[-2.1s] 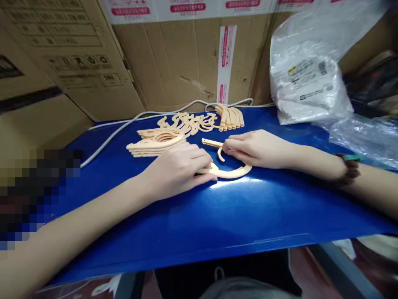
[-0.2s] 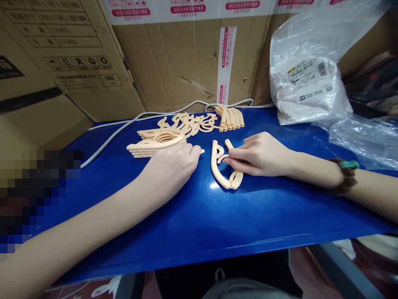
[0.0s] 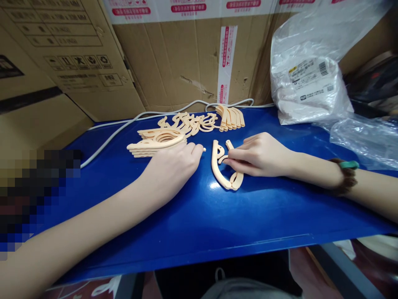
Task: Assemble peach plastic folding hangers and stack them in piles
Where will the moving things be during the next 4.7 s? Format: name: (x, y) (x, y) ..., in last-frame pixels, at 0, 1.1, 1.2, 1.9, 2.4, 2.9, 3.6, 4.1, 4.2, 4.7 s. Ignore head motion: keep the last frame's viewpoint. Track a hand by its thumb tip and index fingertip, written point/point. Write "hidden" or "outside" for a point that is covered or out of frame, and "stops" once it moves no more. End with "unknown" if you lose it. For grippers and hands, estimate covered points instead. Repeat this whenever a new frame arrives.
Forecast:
peach folding hanger: (227, 169) (229, 171) (229, 171) (218, 170) (203, 169) (202, 167) (200, 166) (204, 170) (205, 170) (207, 170)
small peach hanger end piece: (224, 157) (225, 160) (223, 154) (249, 139) (232, 150) (228, 153) stops
left hand: (194, 155)/(193, 159) (218, 154)/(209, 149) (218, 153)/(215, 150) (215, 168)/(207, 171) (198, 157)/(201, 159) (193, 156)/(197, 166) (191, 155)/(192, 167) (218, 169)/(217, 164) (221, 176)/(219, 165) (221, 175)/(218, 174)
right hand: (226, 163)/(239, 165) (233, 160)/(226, 159) (233, 151)/(229, 157) (245, 110)/(241, 127) (220, 157)/(234, 155) (224, 158)/(239, 164) (220, 157)/(233, 158) (225, 154)/(226, 152) (224, 153)/(228, 154) (226, 153)/(231, 159)

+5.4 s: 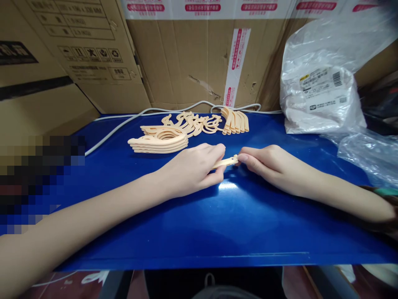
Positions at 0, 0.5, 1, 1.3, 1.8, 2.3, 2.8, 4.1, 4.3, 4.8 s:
peach folding hanger: (216, 165) (220, 162) (222, 162) (222, 163) (224, 164) (225, 166) (225, 168) stops
small peach hanger end piece: (238, 158) (244, 158) (246, 159) (241, 159) (241, 162) (245, 167) (247, 168) (250, 174) stops
left hand: (222, 168)/(216, 168) (226, 169)/(228, 167) (226, 169)/(229, 166) (227, 170)/(229, 167) (227, 171)/(229, 168) (227, 173)/(231, 171) (227, 174)/(229, 173) (229, 177)/(233, 176) stops
right hand: (237, 158)/(250, 172) (236, 164)/(238, 173) (236, 163)/(241, 175) (237, 165)/(241, 172) (238, 168)/(245, 170) (239, 171)/(249, 172) (239, 171)/(254, 176) (237, 176)/(260, 182) (237, 176)/(258, 182) (238, 176)/(262, 181)

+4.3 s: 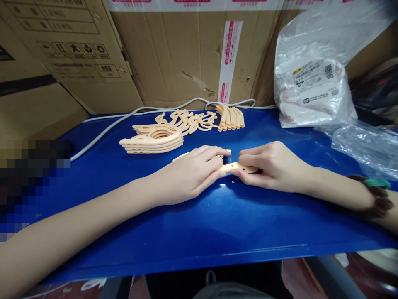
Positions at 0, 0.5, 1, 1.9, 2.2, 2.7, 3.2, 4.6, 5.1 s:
peach folding hanger: (222, 166) (222, 167) (215, 172) (212, 173) (210, 179) (211, 179) (211, 178) (211, 176) (211, 170)
small peach hanger end piece: (247, 169) (248, 169) (248, 173) (258, 180) (260, 187) (256, 193) (254, 193) (238, 184) (236, 172)
left hand: (225, 174)/(229, 172) (224, 174)/(229, 172) (224, 178)/(226, 172) (205, 159)/(215, 157) (208, 159)/(211, 156) (206, 154)/(208, 158) stops
right hand: (234, 172)/(255, 177) (234, 172)/(259, 176) (235, 177)/(256, 180) (240, 190)/(270, 185) (238, 206)/(253, 189) (235, 224)/(249, 197) (234, 224)/(245, 197) (239, 196)/(225, 193) (238, 184)/(225, 178)

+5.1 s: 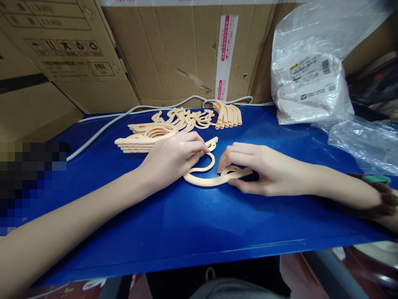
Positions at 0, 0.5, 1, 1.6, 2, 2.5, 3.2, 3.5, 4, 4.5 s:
peach folding hanger: (208, 169) (209, 167) (210, 168) (209, 168) (223, 170) (230, 171) (224, 167) (223, 166) (223, 158) (223, 157)
small peach hanger end piece: (233, 170) (230, 163) (231, 161) (233, 160) (229, 154) (228, 154) (209, 156) (208, 156) (207, 150) (207, 149)
left hand: (202, 152)/(207, 155) (205, 155)/(209, 156) (206, 156)/(211, 158) (202, 152)/(217, 151) (207, 160)/(222, 149) (207, 173)/(225, 151) (218, 182)/(223, 149) (221, 184)/(220, 148) (219, 175)/(221, 135) (220, 177)/(221, 140)
right hand: (235, 182)/(222, 176) (230, 174)/(221, 165) (230, 173)/(220, 165) (235, 168)/(233, 166) (235, 161)/(233, 160) (232, 170)/(234, 160) (231, 187)/(222, 165) (228, 188)/(224, 156) (232, 147)/(241, 156) (230, 149)/(242, 158)

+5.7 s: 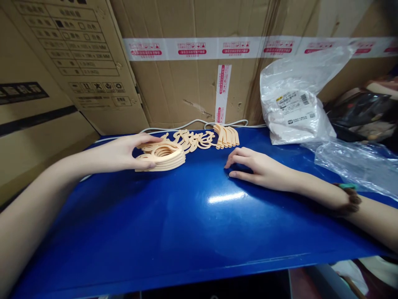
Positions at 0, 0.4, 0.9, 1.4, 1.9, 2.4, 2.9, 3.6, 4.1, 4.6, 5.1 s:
peach folding hanger: (159, 151) (159, 150) (159, 150) (157, 151) (158, 151) (158, 152) (158, 152) (161, 151) (147, 156) hidden hidden
stack of peach folded hangers: (159, 160) (159, 160) (159, 160) (159, 160) (159, 160) (159, 160) (159, 160) (162, 159) (148, 164) hidden hidden
left hand: (160, 163)/(162, 140) (162, 158)/(163, 139) (163, 159)/(164, 138) (143, 162)/(148, 137) (145, 165)/(149, 137) (144, 170)/(149, 135) (144, 169)/(149, 138) (146, 167)/(160, 134) (140, 178)/(142, 149) unknown

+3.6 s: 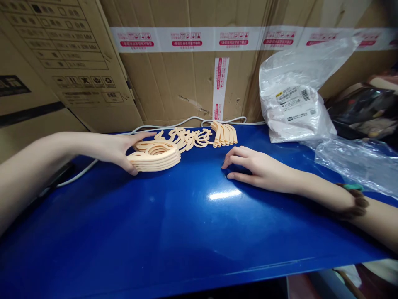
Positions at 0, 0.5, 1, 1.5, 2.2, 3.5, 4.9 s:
peach folding hanger: (154, 150) (138, 156) hidden hidden (126, 147) stops
stack of peach folded hangers: (155, 159) (140, 164) hidden hidden (128, 155) stops
left hand: (137, 168)/(153, 132) (130, 180)/(133, 148) unknown
right hand: (229, 177)/(224, 172) (230, 177)/(225, 172) (230, 177)/(224, 172) (230, 177)/(225, 172) (229, 178)/(224, 172) (211, 144)/(205, 133) (204, 141)/(205, 141)

